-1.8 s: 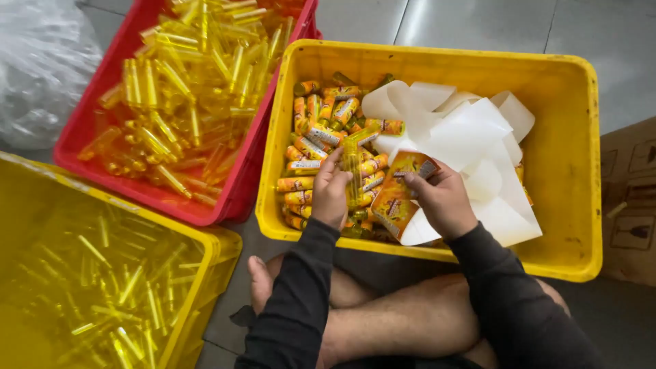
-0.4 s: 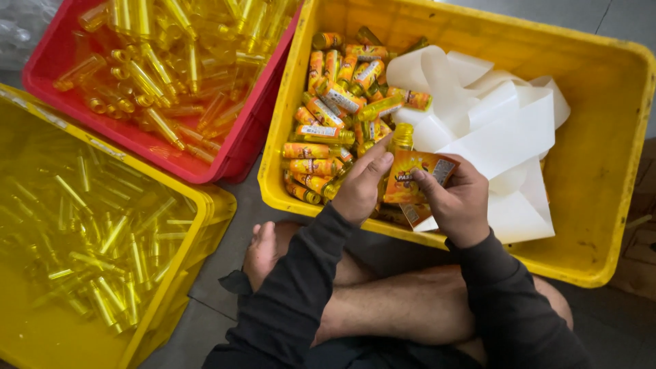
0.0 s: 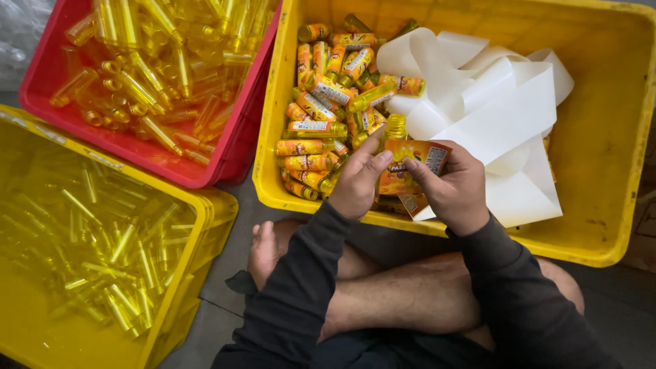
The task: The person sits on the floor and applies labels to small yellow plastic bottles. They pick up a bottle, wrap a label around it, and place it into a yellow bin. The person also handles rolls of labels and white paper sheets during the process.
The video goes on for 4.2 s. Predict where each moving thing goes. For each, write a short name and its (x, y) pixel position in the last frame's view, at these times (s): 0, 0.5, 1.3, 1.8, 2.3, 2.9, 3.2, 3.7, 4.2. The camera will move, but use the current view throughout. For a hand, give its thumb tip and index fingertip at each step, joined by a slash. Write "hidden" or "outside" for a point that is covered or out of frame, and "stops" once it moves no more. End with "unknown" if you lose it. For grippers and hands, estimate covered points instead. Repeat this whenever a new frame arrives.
small yellow plastic bottle: (394, 154) (396, 155) (397, 156) (395, 161) (402, 156) (394, 159) (404, 160) (410, 158) (397, 151)
orange printed label: (413, 167) (415, 167) (413, 161) (410, 167) (418, 162) (408, 165) (413, 159) (415, 158) (402, 155)
left hand: (391, 149)/(392, 117) (392, 161)/(394, 126) (408, 194)/(390, 126) (375, 142)/(405, 143) (409, 193)/(396, 129) (408, 182)/(396, 128) (410, 187)/(406, 131) (411, 190)/(410, 153) (406, 171)/(405, 143)
right hand: (410, 164)/(418, 150) (411, 165)/(417, 148) (424, 157)/(434, 127) (418, 162)/(429, 130) (427, 154)/(437, 125) (416, 159)/(427, 127) (420, 157)/(431, 122) (422, 159)/(436, 121) (408, 165)/(421, 129)

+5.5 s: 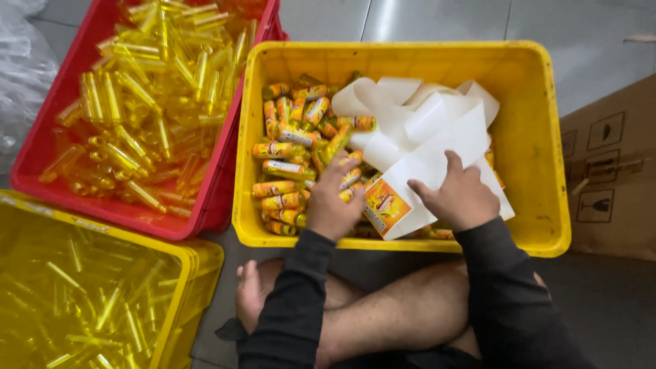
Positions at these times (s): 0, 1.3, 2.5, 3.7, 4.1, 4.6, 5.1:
orange printed label: (385, 205) (360, 157) (386, 214) (272, 204) (122, 207) (116, 173) (135, 193)
left hand: (363, 188)/(360, 158) (358, 182)/(360, 184) (372, 203)/(382, 203) (306, 200)/(283, 166) (172, 210)/(151, 192) (193, 180)/(198, 179) (162, 159)/(143, 138)
right hand: (413, 181)/(454, 156) (410, 177)/(447, 127) (385, 189)/(377, 188) (323, 194)/(324, 178) (198, 168)/(201, 168) (166, 156)/(176, 148) (221, 170)/(199, 150)

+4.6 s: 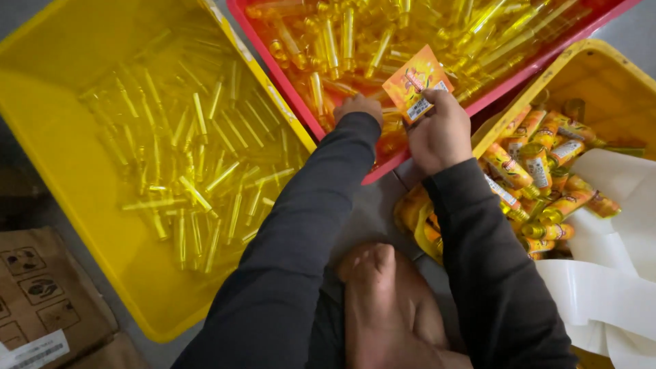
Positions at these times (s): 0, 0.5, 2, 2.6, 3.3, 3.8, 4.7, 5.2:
small yellow plastic bottle: hidden (436, 103) (614, 262) (616, 262) (623, 267) (618, 270) (620, 275) (643, 291)
orange printed label: (418, 85) (536, 158) outside (635, 292) (623, 290) (626, 292) (626, 293) (632, 301)
left hand: (373, 110)/(372, 111) (433, 92)/(447, 60) (601, 275)/(622, 239) (619, 261)/(621, 236) (637, 267)/(617, 235) (628, 273)/(612, 237) (617, 321)/(631, 256) outside/(631, 246)
right hand: (425, 88)/(428, 83) (546, 173)/(533, 130) outside (640, 291)/(644, 279) (625, 291)/(630, 280) (623, 292)/(629, 283) (636, 292)/(622, 281) (642, 291)/(623, 285)

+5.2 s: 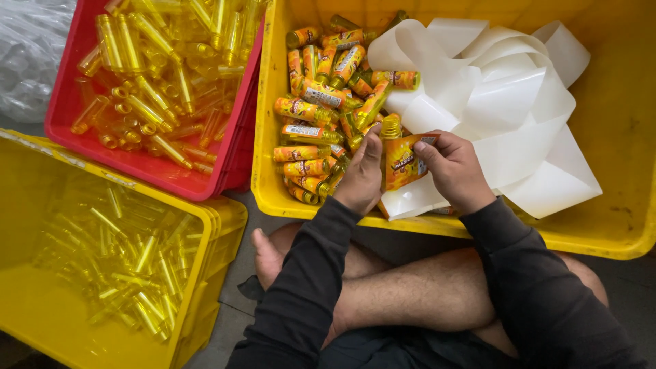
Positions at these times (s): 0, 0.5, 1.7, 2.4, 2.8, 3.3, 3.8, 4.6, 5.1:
small yellow plastic bottle: (393, 152) (388, 149) (400, 143) (400, 139) (393, 143) (381, 148) (399, 72) (363, 49) (363, 49)
orange printed label: (409, 160) (401, 155) (408, 142) (404, 140) (396, 146) (376, 147) (399, 72) (363, 44) (363, 44)
left hand: (370, 126)/(386, 116) (400, 157)/(393, 119) (409, 163)/(401, 132) (396, 148)/(399, 131) (399, 149)/(399, 127) (382, 146)/(376, 136) (383, 173)/(379, 138) (414, 172)/(416, 163) (415, 165)/(417, 162)
right hand: (422, 144)/(415, 147) (419, 143)/(415, 132) (417, 142)/(426, 114) (413, 147)/(423, 116) (396, 167)/(408, 132) (399, 168)/(404, 141) (432, 143)/(437, 133) (464, 136)/(464, 112) (437, 148)/(451, 137)

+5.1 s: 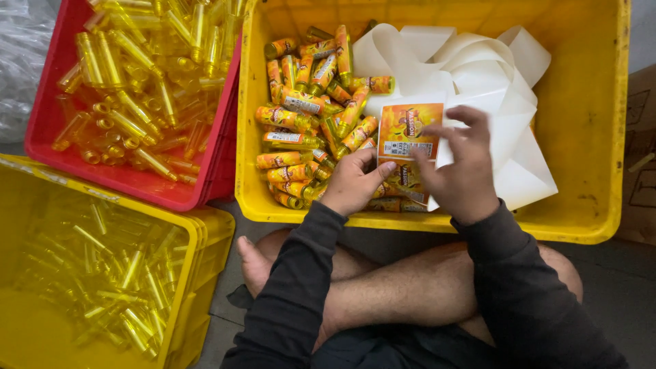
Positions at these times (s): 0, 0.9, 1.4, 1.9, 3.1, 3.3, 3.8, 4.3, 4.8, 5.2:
small yellow plastic bottle: hidden hidden hidden hidden hidden (234, 107) (188, 105) (366, 135) (375, 143) (366, 133)
orange printed label: (410, 131) (402, 182) (488, 107) (357, 147) (196, 91) (194, 91) (223, 96) (471, 125) (431, 134) (412, 143)
long white label backing strip: (474, 108) (469, 108) (451, 110) (463, 113) stops
left hand: (394, 166)/(396, 163) (396, 182)/(392, 191) (383, 180)/(376, 152) (332, 152)/(312, 127) (193, 126)/(185, 116) (235, 104)/(228, 102) (171, 102)/(178, 90) (375, 150)/(377, 135) (377, 148)/(372, 120) (377, 151)/(358, 118)
right hand: (413, 148)/(426, 138) (397, 163)/(394, 157) (538, 118)/(527, 105) (360, 182)/(364, 149) (198, 101)/(209, 105) (191, 97)/(203, 101) (229, 109)/(235, 115) (466, 141)/(463, 133) (439, 140)/(431, 130) (416, 153)/(410, 143)

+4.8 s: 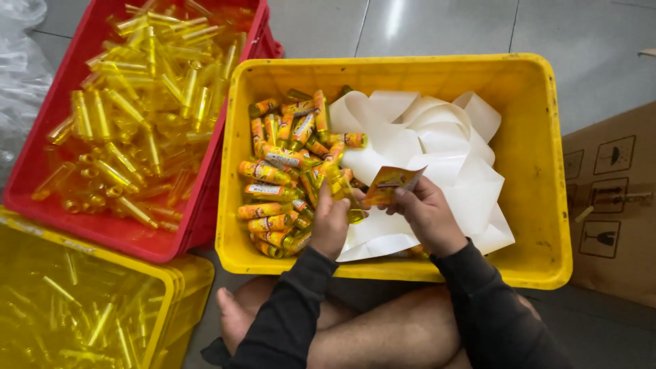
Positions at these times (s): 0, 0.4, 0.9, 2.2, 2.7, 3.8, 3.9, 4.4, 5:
orange printed label: (393, 186) (376, 195) (382, 198) (382, 207) (381, 207) (377, 214) (378, 211) (376, 205) (372, 205)
right hand: (399, 192)/(393, 182) (379, 204)/(374, 195) (380, 213)/(375, 192) (383, 209)/(377, 197) (383, 209)/(379, 198) (377, 214)/(373, 204) (378, 211)/(375, 202) (376, 207)/(371, 193) (371, 207)/(368, 194)

